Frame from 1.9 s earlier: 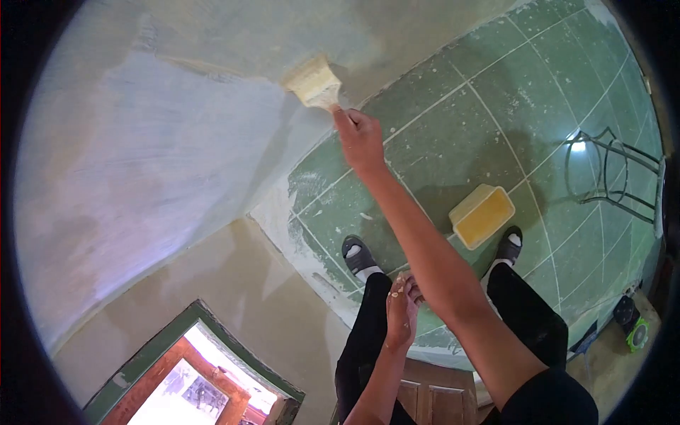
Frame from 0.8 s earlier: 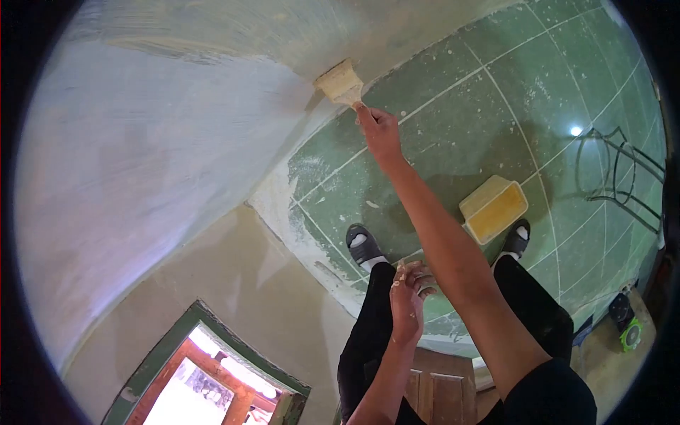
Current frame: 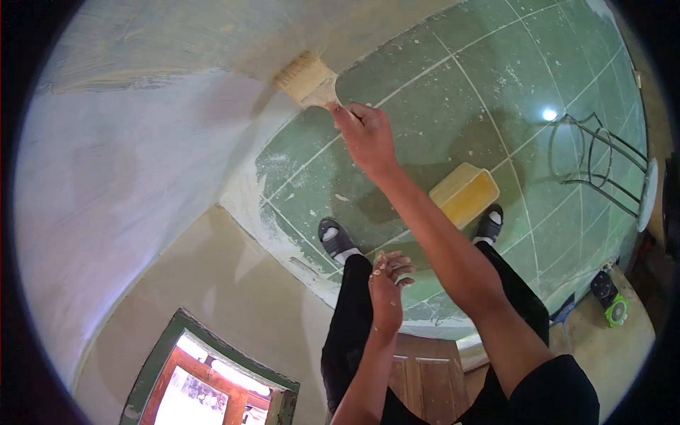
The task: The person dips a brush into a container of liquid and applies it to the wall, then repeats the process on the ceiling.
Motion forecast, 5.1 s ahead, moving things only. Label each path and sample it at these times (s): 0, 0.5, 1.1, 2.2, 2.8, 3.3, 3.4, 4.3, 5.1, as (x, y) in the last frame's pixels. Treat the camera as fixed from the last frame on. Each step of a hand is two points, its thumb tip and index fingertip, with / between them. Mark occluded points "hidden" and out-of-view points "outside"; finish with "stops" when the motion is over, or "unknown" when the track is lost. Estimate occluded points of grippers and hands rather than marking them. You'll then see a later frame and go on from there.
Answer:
wide paintbrush with wooden handle: (312, 86) (486, 220) (471, 198) (489, 214) (380, 139) (320, 101) (314, 97) (334, 107) (318, 105)
left hand: (380, 258)/(399, 256) (392, 258)/(409, 254) (409, 267)/(423, 259) (412, 265)/(426, 259) (386, 264)/(403, 258) (349, 261)/(367, 255) (349, 262)/(367, 257) (346, 250)/(366, 245) (335, 248)/(359, 244)
right hand: (335, 108)/(350, 128) (496, 232)/(497, 241) (474, 202)/(478, 206) (504, 236)/(504, 226) (403, 165)/(411, 148) (331, 121)/(342, 109) (326, 118)/(337, 107) (343, 120)/(348, 123) (326, 116)/(331, 117)

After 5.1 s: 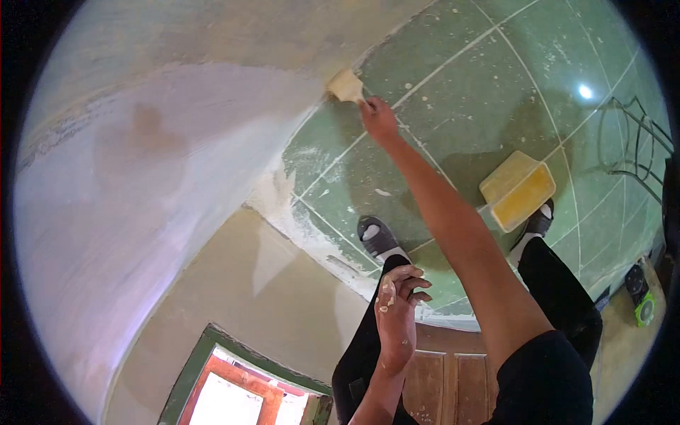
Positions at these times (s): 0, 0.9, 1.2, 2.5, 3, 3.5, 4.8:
wide paintbrush with wooden handle: (348, 88) (342, 90) (358, 93) (162, 103) hidden (334, 98) outside
left hand: (384, 280)/(411, 270) (400, 275)/(428, 264) (397, 276)/(424, 266) (385, 340)/(404, 323) (380, 372)/(399, 359) (353, 355)/(378, 332) outside/(351, 415)
right hand: (360, 101)/(366, 101) (356, 110)/(360, 115) (366, 107)/(374, 110) (230, 189)/(282, 193) unknown

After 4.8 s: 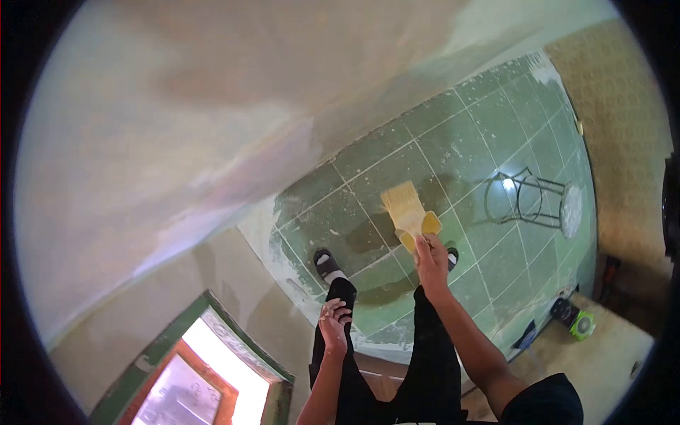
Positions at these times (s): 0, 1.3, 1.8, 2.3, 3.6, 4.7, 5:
wide paintbrush with wooden handle: (407, 214) (422, 228) (429, 237) (429, 244) stops
left hand: (326, 307)/(337, 301) (375, 294)/(383, 293) stops
right hand: (421, 238)/(416, 243) (425, 231)/(429, 231) (437, 248)/(441, 244) (437, 259)/(439, 258) stops

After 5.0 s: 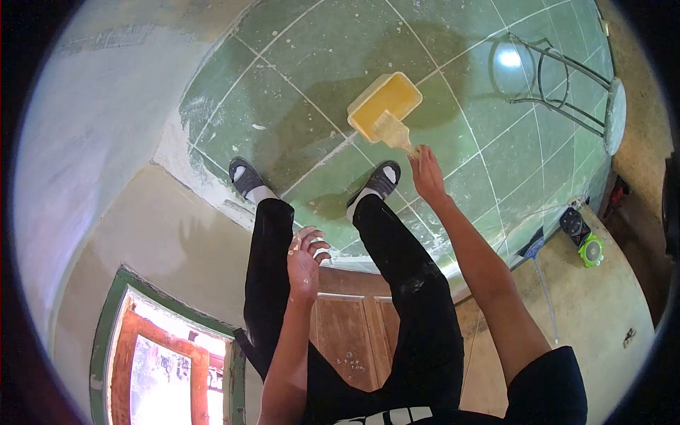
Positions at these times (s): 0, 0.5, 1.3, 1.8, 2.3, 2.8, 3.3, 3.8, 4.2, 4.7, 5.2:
wide paintbrush with wooden handle: (394, 133) (396, 125) (314, 110) hidden (82, 84) hidden (129, 52) (122, 54) (112, 64) (188, 49) (161, 51)
left hand: (295, 235)/(315, 229) (294, 237)/(314, 230) (227, 253)/(241, 239) (196, 284)/(213, 264) (185, 273)/(201, 258) (150, 291)/(174, 275) (182, 221)/(209, 208) (200, 219)/(226, 206) (186, 222)/(211, 206) (185, 216)/(212, 202) (181, 213)/(210, 199)
right hand: (413, 155)/(419, 148) (411, 148)/(415, 146) (344, 142)/(350, 132) (43, 116)/(59, 106) (95, 105)/(110, 110) unknown

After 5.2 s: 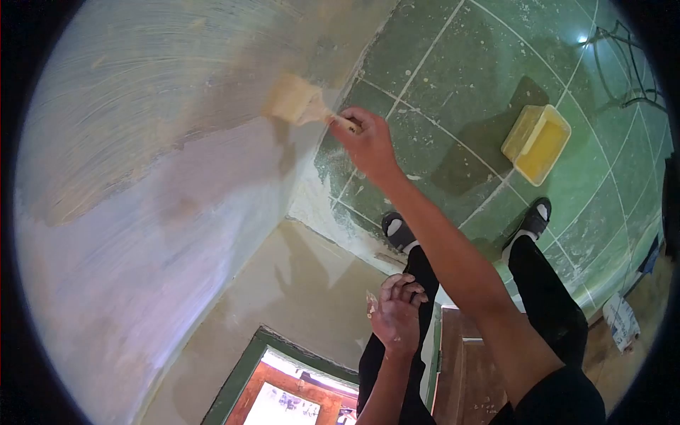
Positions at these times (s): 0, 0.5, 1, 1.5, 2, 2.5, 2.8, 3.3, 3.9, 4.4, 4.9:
wide paintbrush with wooden handle: (301, 104) (324, 84) (331, 99) (296, 88) (91, 161) (299, 117) (140, 175) (260, 115) (294, 78) hidden (335, 113)
left hand: (366, 295)/(400, 277) (369, 298)/(404, 278) (352, 296)/(389, 272) (377, 291)/(409, 272) (385, 293)/(404, 270) (368, 296)/(403, 273) (381, 302)/(411, 276) (365, 303)/(396, 278) (380, 299)/(413, 277) (395, 296)/(415, 272) (384, 299)/(418, 276)
right hand: (330, 124)/(341, 127) (345, 102)/(356, 108) (349, 113)/(356, 118) (324, 109)/(339, 116) (163, 208)/(185, 178) (325, 142)/(337, 148) (171, 227)/(200, 232) (295, 135)/(304, 133) (318, 89)/(341, 106) (50, 281)/(81, 264) (356, 136)/(365, 136)

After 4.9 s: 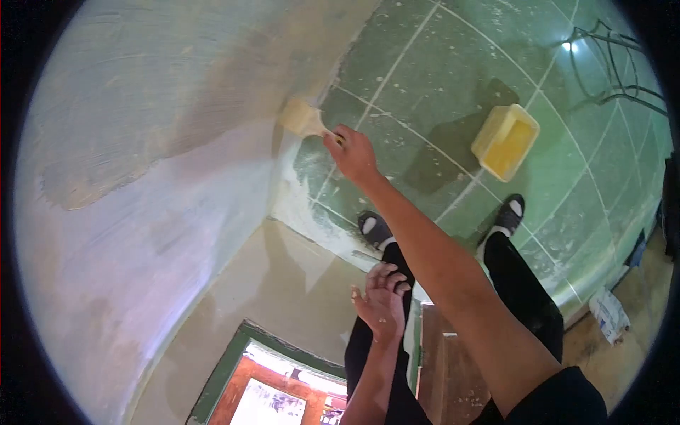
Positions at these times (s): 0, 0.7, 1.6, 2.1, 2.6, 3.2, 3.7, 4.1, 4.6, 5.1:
wide paintbrush with wooden handle: (306, 120) (525, 149) (531, 160) (506, 144) (530, 160) (526, 163) (531, 175) (529, 162) (415, 151) (321, 114)
left hand: (351, 285)/(382, 264) (427, 270)/(443, 259) (437, 272)/(452, 261) (432, 276)/(446, 266) (432, 277)/(448, 266) (434, 278)/(448, 265) (427, 278)/(443, 267) (414, 280)/(431, 270) (383, 279)/(399, 272) (345, 274)/(365, 266)
right hand: (323, 140)/(332, 139) (529, 156)/(535, 156) (547, 179)/(552, 178) (512, 145)/(518, 146) (546, 181)/(549, 173) (543, 186)/(545, 177) (547, 196)/(550, 187) (545, 188)/(547, 179) (440, 180)/(445, 167) (337, 125)/(344, 125)

